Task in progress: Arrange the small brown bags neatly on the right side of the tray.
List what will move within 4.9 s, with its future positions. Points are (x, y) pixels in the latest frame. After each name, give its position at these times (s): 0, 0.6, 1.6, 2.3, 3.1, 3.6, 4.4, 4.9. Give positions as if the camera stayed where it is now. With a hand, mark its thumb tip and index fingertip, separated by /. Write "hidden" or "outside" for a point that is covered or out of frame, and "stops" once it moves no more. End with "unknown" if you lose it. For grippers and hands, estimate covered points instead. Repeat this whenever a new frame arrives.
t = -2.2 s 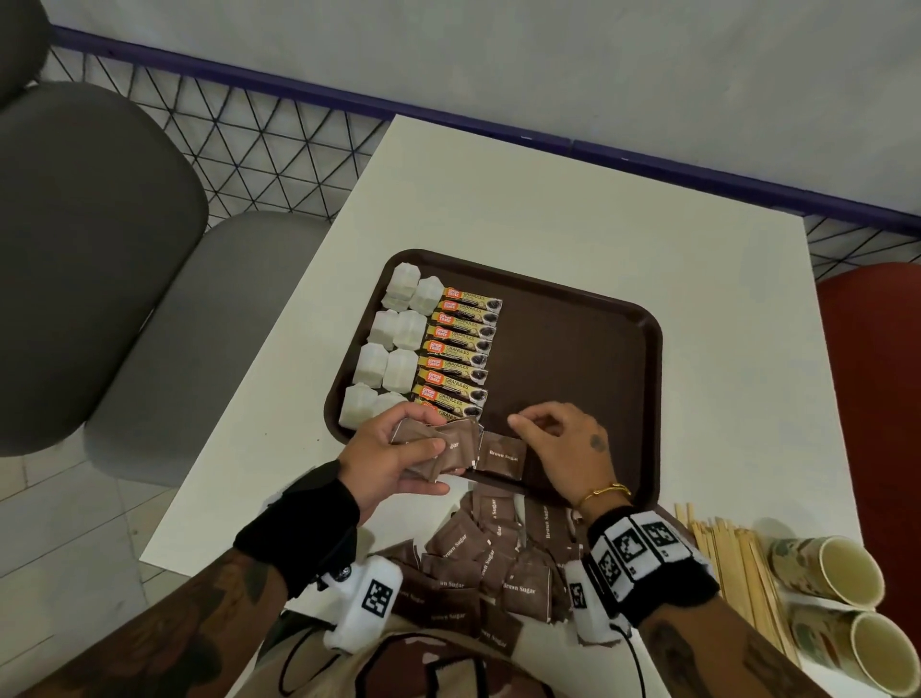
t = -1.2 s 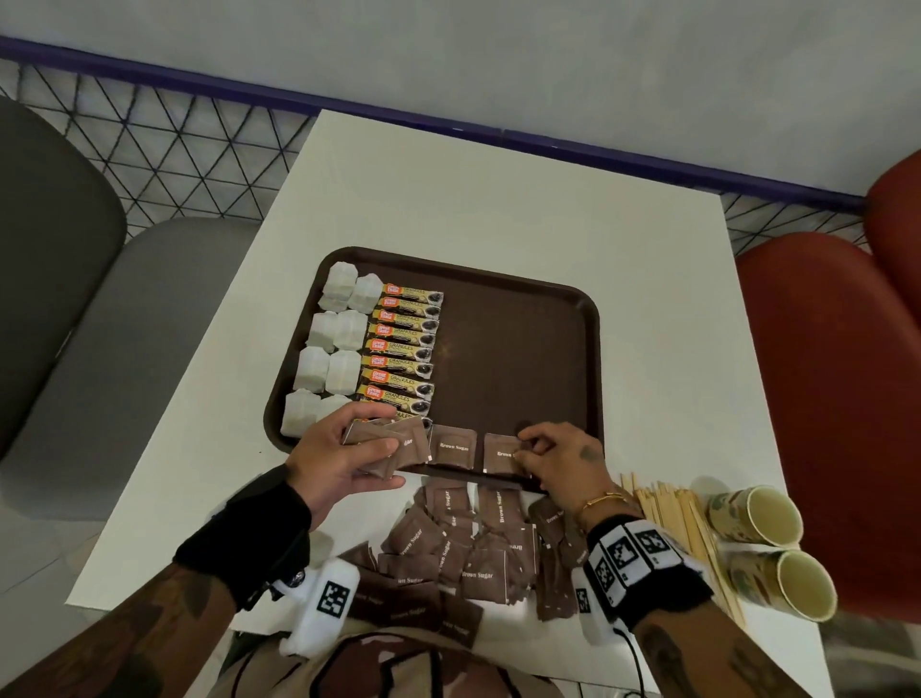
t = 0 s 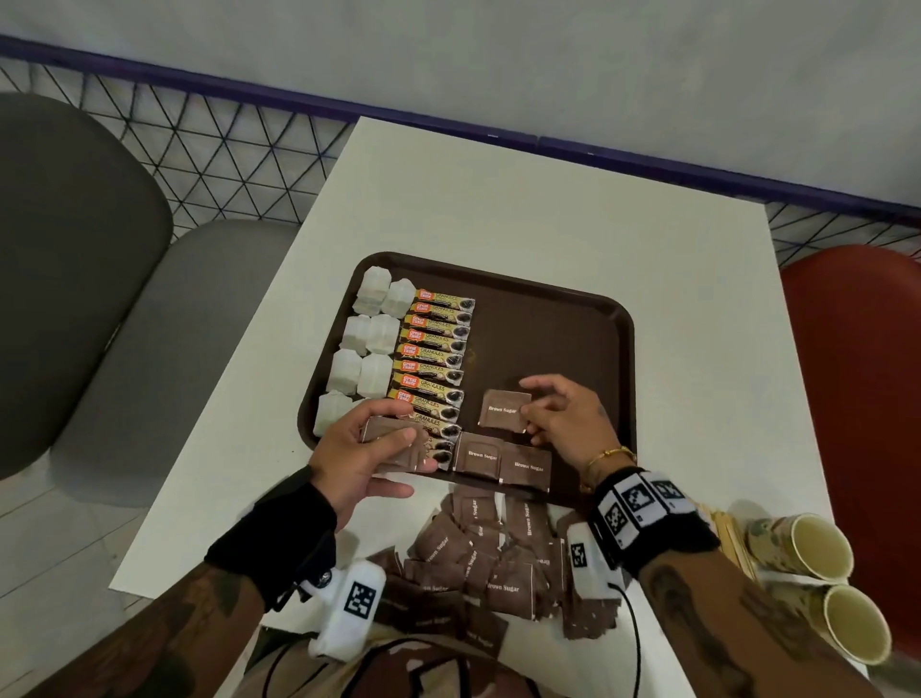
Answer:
stack of brown sugar packets: (396, 443) (407, 435) (426, 428) (429, 426) (417, 412) hidden hidden hidden
brown sugar packet: (504, 410) (485, 417) stops
brown sugar packet: hidden (424, 435) (533, 425) stops
brown sugar packet: hidden hidden hidden (453, 427) (484, 382) stops
brown sugar packet: hidden hidden hidden hidden hidden (468, 412) (531, 390) (531, 391)
left hand: (415, 432)/(413, 409) (420, 445)/(417, 405) (442, 445)/(432, 404) (455, 437)/(440, 403) (423, 421)/(407, 391) (461, 431)/(452, 407) (415, 447)/(414, 432) (451, 548)/(453, 506)
right hand: (526, 411)/(522, 389) (500, 410)/(505, 401) (542, 422)/(550, 418) (468, 420)/(468, 410) (500, 370)/(511, 370) (477, 413)/(477, 404) (530, 387)/(538, 370) (473, 563)/(491, 514)

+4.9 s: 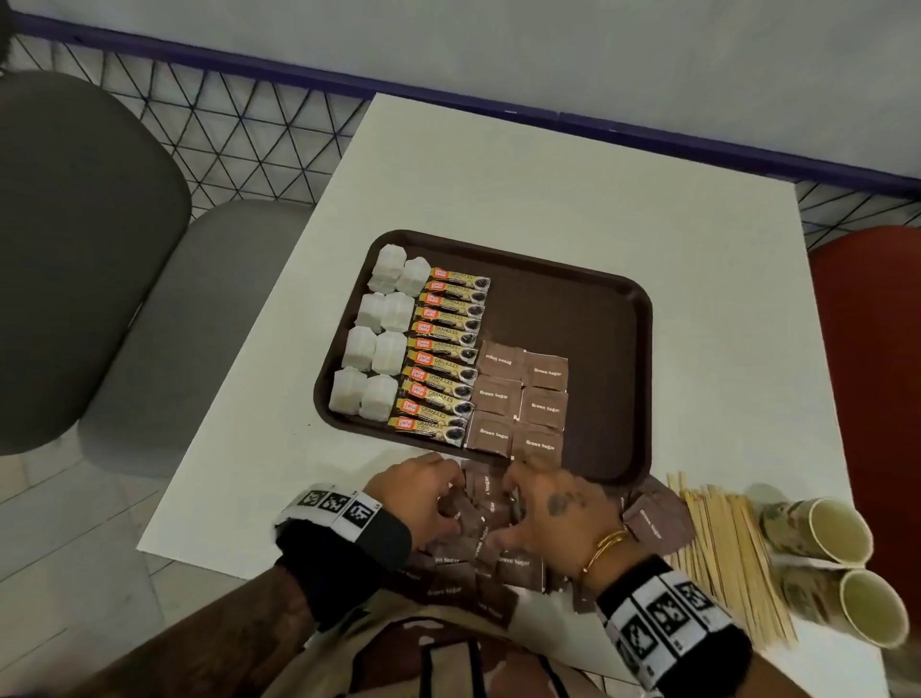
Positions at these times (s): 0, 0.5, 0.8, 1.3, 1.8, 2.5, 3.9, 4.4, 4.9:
bunch of brown sugar packets: (482, 507) (479, 507) (488, 451) (480, 422) (473, 412) (414, 377) (436, 362) hidden hidden
brown sugar packet: hidden hidden hidden hidden hidden hidden hidden (464, 345) (486, 309)
left hand: (462, 522)/(465, 481) (455, 514)/(458, 495) (455, 437)/(476, 438) (476, 418)/(475, 404) (469, 411)/(462, 393) (424, 389)/(413, 361) (447, 363)/(445, 345) (471, 369)/(452, 335) (437, 362)/(430, 347)
right hand: (485, 536)/(503, 490) (494, 524)/(504, 508) (512, 461)/(526, 449) (517, 421)/(506, 429) (511, 416)/(514, 412) (511, 326)/(523, 323) (555, 331)/(565, 332) (468, 359)/(473, 354) (498, 311)/(501, 307)

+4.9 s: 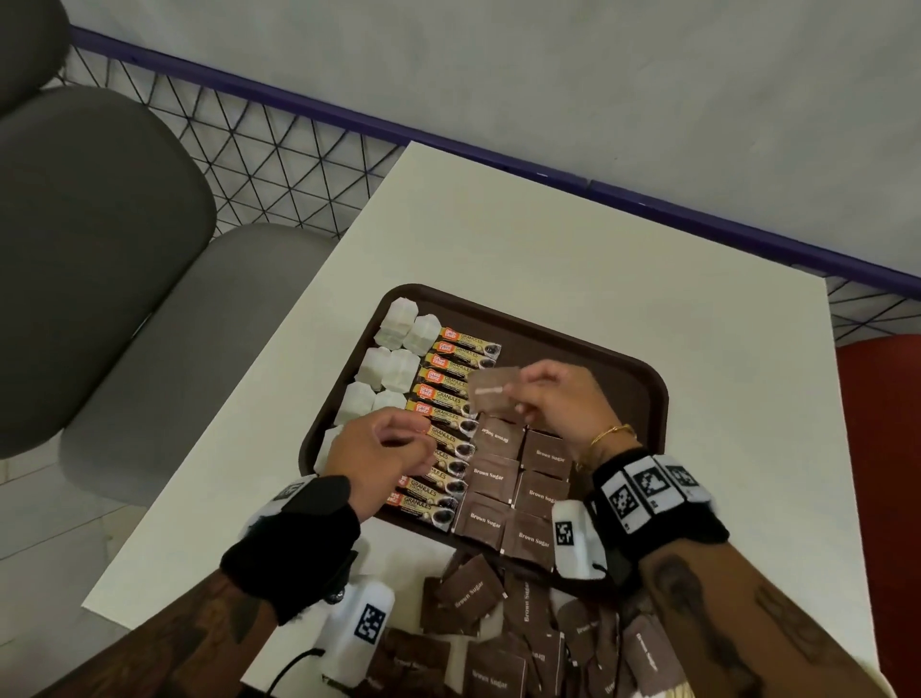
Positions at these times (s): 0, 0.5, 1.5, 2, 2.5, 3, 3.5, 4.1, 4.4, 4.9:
thick stack of brown sugar packets: hidden hidden hidden (345, 584) (392, 583) (431, 611) (413, 606) (392, 600) (386, 579) (403, 531)
brown sugar packet: (494, 389) (514, 372) stops
brown sugar packet: hidden hidden (425, 614) (425, 614) (425, 614) (471, 590) (454, 593) (445, 583) (439, 599) (448, 537)
left hand: (434, 443)/(429, 424) (363, 474)/(357, 460) (376, 675)/(390, 603) (366, 571)/(356, 574) (421, 557)/(417, 546) (434, 607)/(450, 585) (416, 618)/(407, 579) (397, 585)/(394, 591) (385, 581)/(389, 559) (416, 550)/(434, 491)
right hand: (506, 391)/(510, 386) (529, 370)/(533, 370) (446, 594)/(429, 577) (444, 593)/(448, 590) (415, 559)/(435, 554) (472, 610)/(477, 584) (456, 606)/(474, 590) (457, 573)/(471, 569) (460, 583)/(464, 590) (464, 545)/(469, 555)

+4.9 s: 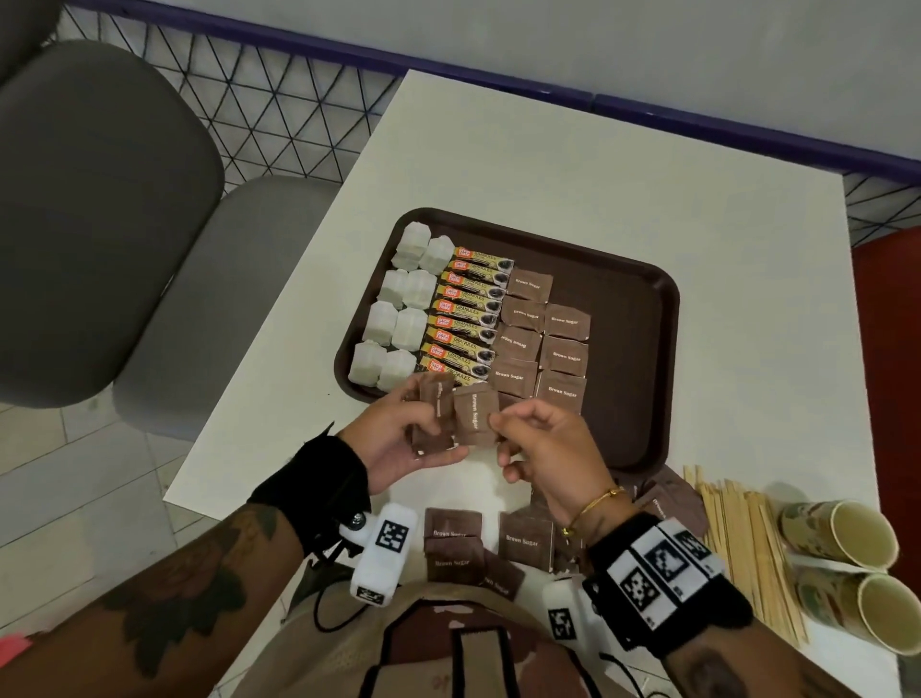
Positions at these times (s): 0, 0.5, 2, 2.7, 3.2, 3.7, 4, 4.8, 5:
thick stack of brown sugar packets: (435, 413) (407, 439) (419, 447) (432, 450) (457, 452) (451, 450) (465, 446) (426, 357) (426, 348)
brown sugar packet: hidden hidden hidden hidden hidden (503, 476) (502, 421) (586, 302) (580, 284)
brown sugar packet: (502, 576) (502, 576) (483, 573) (480, 481) hidden hidden hidden hidden hidden
left hand: (448, 426)/(460, 380) (438, 427)/(423, 422) (461, 445)/(462, 423) (479, 442)/(483, 431) (485, 454)/(492, 431) (489, 457)/(491, 429) (507, 429)/(499, 422) (439, 316)/(446, 322) (434, 311)/(449, 314)
right hand: (491, 420)/(496, 427) (432, 521)/(447, 481) (506, 611)/(496, 575) (494, 460)/(492, 456) (509, 557)/(508, 495) (511, 499)/(516, 487) (506, 448)/(512, 440) (601, 307)/(601, 298) (592, 283)/(601, 273)

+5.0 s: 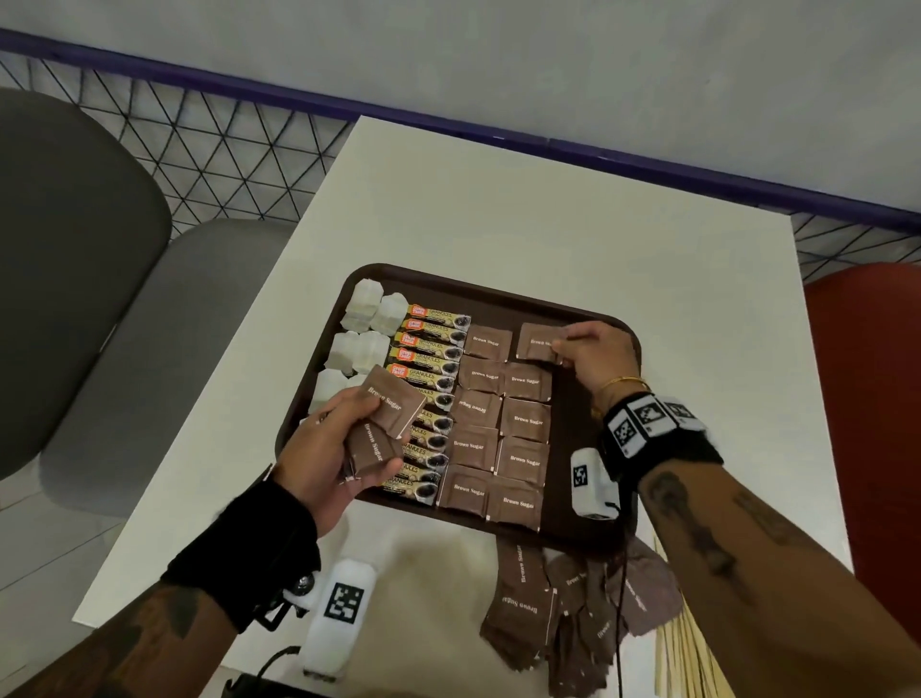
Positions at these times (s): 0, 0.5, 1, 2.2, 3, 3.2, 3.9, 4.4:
thick stack of brown sugar packets: (371, 435) (398, 420) (422, 416) (400, 388) (423, 387) (422, 391) (433, 385) (447, 406)
brown sugar packet: (391, 400) (417, 389) (445, 381) (491, 318) stops
brown sugar packet: hidden hidden hidden (421, 381) (490, 357) (536, 319) stops
brown sugar packet: hidden hidden hidden hidden hidden hidden (453, 377) (490, 411)
left hand: (378, 395)/(397, 392) (410, 390)/(410, 376) (441, 386)/(433, 375) (420, 385)/(409, 353) (463, 375)/(449, 354) (442, 375)/(439, 349) (450, 391)/(445, 353) (486, 421)/(473, 376)
right hand: (552, 342)/(560, 333) (540, 348)/(551, 343) (457, 392)/(458, 386) (496, 292)/(508, 302) (505, 355)/(506, 346) (550, 317)/(559, 318) (547, 305)/(560, 315) (494, 418)/(493, 417)

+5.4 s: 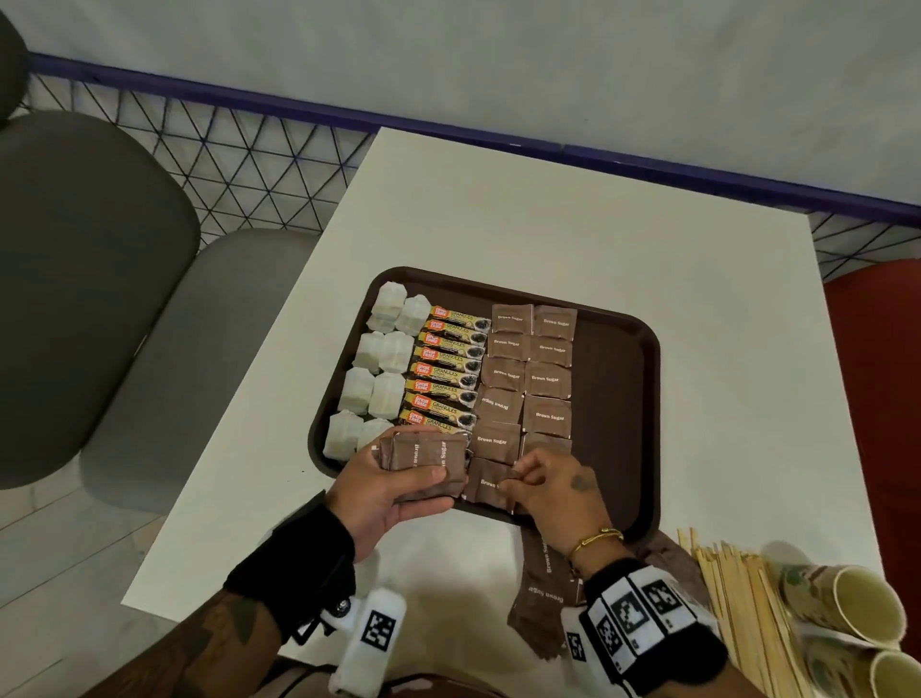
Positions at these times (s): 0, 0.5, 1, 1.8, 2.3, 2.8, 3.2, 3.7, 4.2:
thick stack of brown sugar packets: (424, 461) (458, 466) (447, 460) (461, 463) (453, 461) (424, 442) (445, 445) stops
brown sugar packet: (445, 458) (488, 473) (565, 485) hidden hidden (536, 500) stops
brown sugar packet: hidden hidden hidden (493, 478) (496, 452) (494, 442) stops
brown sugar packet: hidden hidden hidden hidden hidden (442, 438) (467, 443) (522, 464) (545, 454)
left hand: (444, 476)/(443, 434) (484, 492)/(479, 457) (462, 461)/(473, 426) (493, 492)/(483, 445) (485, 464)/(480, 436) (443, 452)/(430, 420) (468, 460)/(453, 423) (461, 442)/(471, 417) (460, 445)/(457, 415)
right hand: (501, 481)/(512, 481) (499, 471)/(500, 458) (576, 491)/(582, 502) (511, 471)/(517, 471) (515, 464)/(521, 458) (510, 434)/(515, 433) (496, 425)/(500, 436) (535, 468)/(540, 463) (555, 452)/(566, 451)

